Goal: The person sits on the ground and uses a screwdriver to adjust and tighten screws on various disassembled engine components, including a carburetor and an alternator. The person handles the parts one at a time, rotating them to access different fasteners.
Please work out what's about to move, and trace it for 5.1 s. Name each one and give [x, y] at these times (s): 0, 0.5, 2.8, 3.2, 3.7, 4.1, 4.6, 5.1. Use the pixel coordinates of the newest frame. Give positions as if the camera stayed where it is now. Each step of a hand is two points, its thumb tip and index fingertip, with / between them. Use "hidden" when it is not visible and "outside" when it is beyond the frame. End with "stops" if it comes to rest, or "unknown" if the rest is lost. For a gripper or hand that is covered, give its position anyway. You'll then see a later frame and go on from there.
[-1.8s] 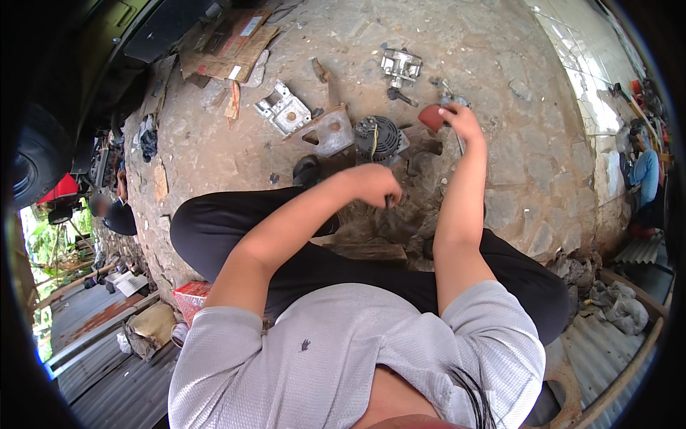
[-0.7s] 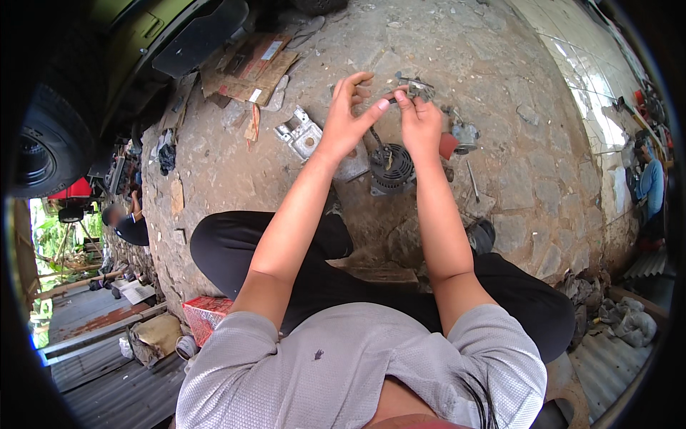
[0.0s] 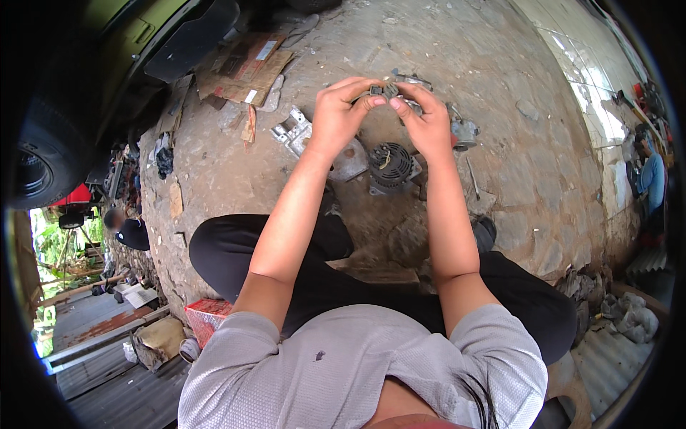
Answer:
small connector with black wire: [384, 91] [402, 111] [380, 109] stops
slim silver-handled tool: [473, 178] [476, 175] [448, 112] stops
left hand: [384, 99]/[380, 83] [403, 119]/[402, 103] [388, 120]/[386, 104] [386, 118]/[382, 102] stops
right hand: [388, 103]/[396, 84] [473, 169]/[479, 168] [437, 109]/[428, 110] [430, 110]/[427, 109] [429, 112]/[428, 110] [434, 110]/[430, 110] stops

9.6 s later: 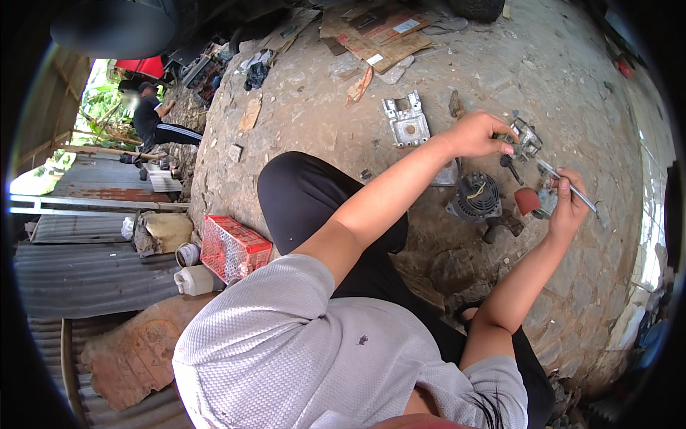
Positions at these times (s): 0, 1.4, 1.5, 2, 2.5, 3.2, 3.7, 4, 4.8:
right hand: [559, 175]/[555, 174] [558, 176]/[554, 170] [556, 175]/[553, 170] [557, 176]/[553, 171] [558, 176]/[555, 171] [555, 177]/[551, 172] [553, 177]/[549, 173] [550, 177]/[546, 171] [544, 176]/[542, 171]

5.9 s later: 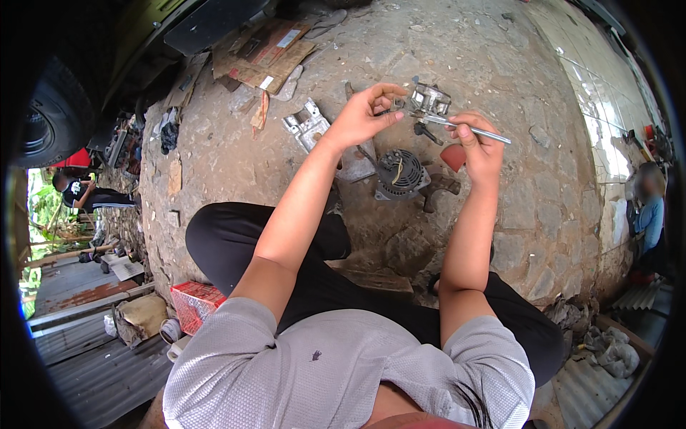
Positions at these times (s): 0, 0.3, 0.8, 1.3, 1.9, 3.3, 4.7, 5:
small connector with black wire: [401, 105] [402, 107] [413, 111] [413, 111] [398, 122] [405, 137] [400, 128] [401, 127]
slim silver-handled tool: [465, 128] [463, 127] [476, 124] [473, 128] [481, 130] [473, 132] [478, 131] [470, 129]
left hand: [404, 118]/[402, 97] [403, 115]/[396, 101] [409, 118]/[408, 104] [410, 119]/[407, 104] [396, 129]/[394, 111] [401, 144]/[397, 122] [396, 137]/[392, 116] [400, 134]/[397, 113]
right hand: [456, 125]/[451, 120] [456, 124]/[450, 117] [468, 121]/[463, 117] [461, 124]/[458, 123] [488, 129]/[473, 120] [469, 127]/[458, 123] stops

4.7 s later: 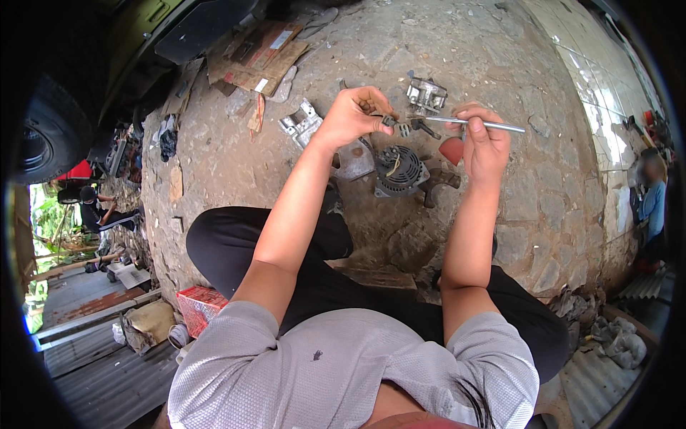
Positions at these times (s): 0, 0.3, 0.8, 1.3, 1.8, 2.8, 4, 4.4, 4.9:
small connector with black wire: [394, 124] [396, 123] [399, 118] [398, 107] [395, 111] [405, 114] stops
slim silver-handled tool: [473, 123] [464, 122] [468, 120] [485, 126] [482, 124] [488, 133] [491, 135] [483, 132] [484, 128]
left hand: [391, 133]/[386, 112] [394, 130]/[391, 109] [396, 127]/[390, 106] [396, 118]/[390, 101] [408, 130]/[409, 99] [414, 131]/[408, 107] [412, 133]/[410, 114] stops
right hand: [462, 118]/[451, 115] [463, 119]/[452, 115] [465, 116]/[455, 112] [486, 126]/[473, 117] [480, 121]/[467, 114] [478, 130]/[469, 124] stops

